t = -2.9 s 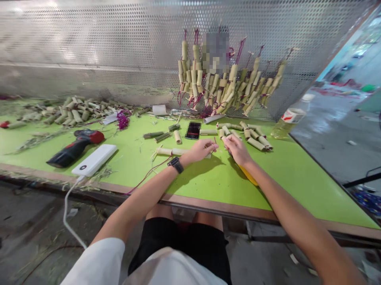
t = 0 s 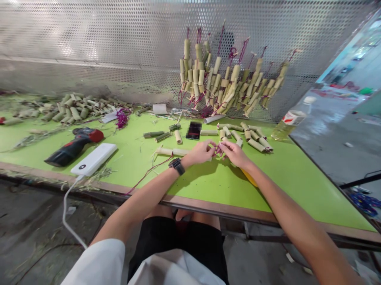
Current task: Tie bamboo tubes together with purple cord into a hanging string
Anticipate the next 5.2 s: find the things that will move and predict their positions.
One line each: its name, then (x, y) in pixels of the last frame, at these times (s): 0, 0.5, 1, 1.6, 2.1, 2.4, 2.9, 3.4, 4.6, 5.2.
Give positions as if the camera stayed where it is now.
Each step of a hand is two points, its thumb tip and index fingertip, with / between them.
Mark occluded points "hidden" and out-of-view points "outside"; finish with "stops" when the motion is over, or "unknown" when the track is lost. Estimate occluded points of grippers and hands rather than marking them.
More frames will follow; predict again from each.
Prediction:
left hand: (216, 147)/(217, 150) (218, 150)/(215, 155) (219, 155)/(217, 156) (217, 154)/(217, 155) (217, 154)/(218, 156) (217, 154)/(217, 156) (217, 154)/(217, 156) (218, 151)/(216, 154) (215, 154)/(217, 155) (218, 152)/(214, 158)
right hand: (218, 145)/(215, 148) (216, 148)/(216, 153) (214, 150)/(214, 155) (216, 150)/(219, 154) (217, 149)/(219, 156) (216, 158)/(217, 158) (217, 152)/(219, 151) (217, 148)/(218, 149) (214, 150)/(218, 156) (214, 151)/(218, 153)

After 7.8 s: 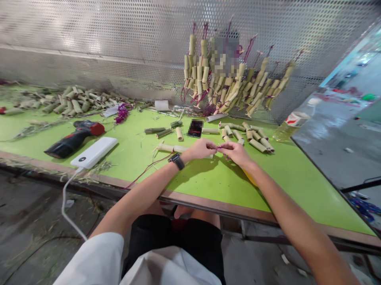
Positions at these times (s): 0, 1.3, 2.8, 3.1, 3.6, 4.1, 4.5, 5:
right hand: (215, 149)/(218, 149) (216, 149)/(218, 149) (216, 149)/(216, 151) (215, 149)/(216, 148) (215, 146)/(217, 149) (219, 142)/(221, 145) stops

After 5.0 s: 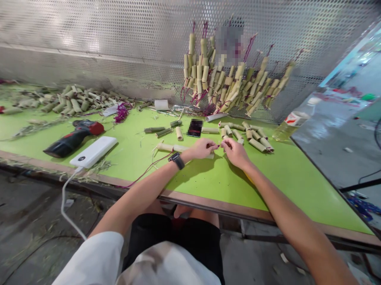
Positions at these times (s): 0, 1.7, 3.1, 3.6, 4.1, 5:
string of threaded bamboo tubes: (181, 149) (188, 149) (204, 147) (208, 148) (206, 148) (184, 147)
purple cord: (220, 145) (161, 161) (163, 154) (162, 155) (165, 156) (197, 168)
left hand: (217, 147)/(213, 152) (172, 145)/(174, 143) (167, 147)/(172, 139) (171, 147)/(174, 143) (171, 147)/(174, 144) (176, 149)/(178, 142)
right hand: (220, 142)/(222, 147) (227, 158)/(217, 153) (205, 151)/(204, 148) (174, 150)/(172, 154) (177, 155)/(177, 158) (200, 154)/(195, 150)

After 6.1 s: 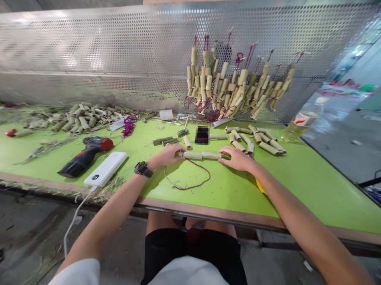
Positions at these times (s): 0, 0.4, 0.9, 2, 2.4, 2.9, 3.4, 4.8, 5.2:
string of threaded bamboo tubes: (193, 156) (195, 155) (194, 155) (193, 153) (196, 154) (207, 153) (205, 155) (200, 159) (198, 157)
left hand: (185, 158)/(186, 155) (185, 156)/(185, 154) (185, 156)/(185, 154) (184, 157)/(183, 154) (188, 159)/(186, 154) (206, 154)/(202, 153) (205, 156)/(203, 153) (206, 157)/(202, 156) (208, 157)/(203, 155)
right hand: (218, 159)/(217, 155) (218, 159)/(217, 154) (218, 160)/(217, 155) (209, 167)/(211, 173) (209, 169)/(211, 174) (205, 171)/(208, 177) (210, 172)/(214, 177) (204, 168)/(207, 173) (212, 154)/(214, 157)

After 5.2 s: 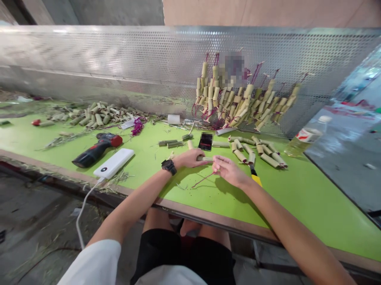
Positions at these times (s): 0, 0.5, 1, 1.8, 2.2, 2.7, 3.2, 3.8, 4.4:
purple cord: (209, 175) (216, 168) (196, 171) (219, 161) (222, 160) (216, 157) (218, 157) (217, 153) (218, 156)
short pale bamboo tube: (190, 145) (191, 147) (196, 148) (206, 149) (212, 154) (206, 147) stops
left hand: (209, 163)/(205, 160) (194, 145)/(194, 145) unknown
right hand: (213, 160)/(214, 163) (217, 155)/(217, 161) (205, 173)/(199, 176) (220, 151)/(215, 159) (231, 145)/(229, 152) (218, 153)/(216, 164) (211, 159)/(211, 167) (217, 155)/(210, 159) (217, 155)/(216, 158)

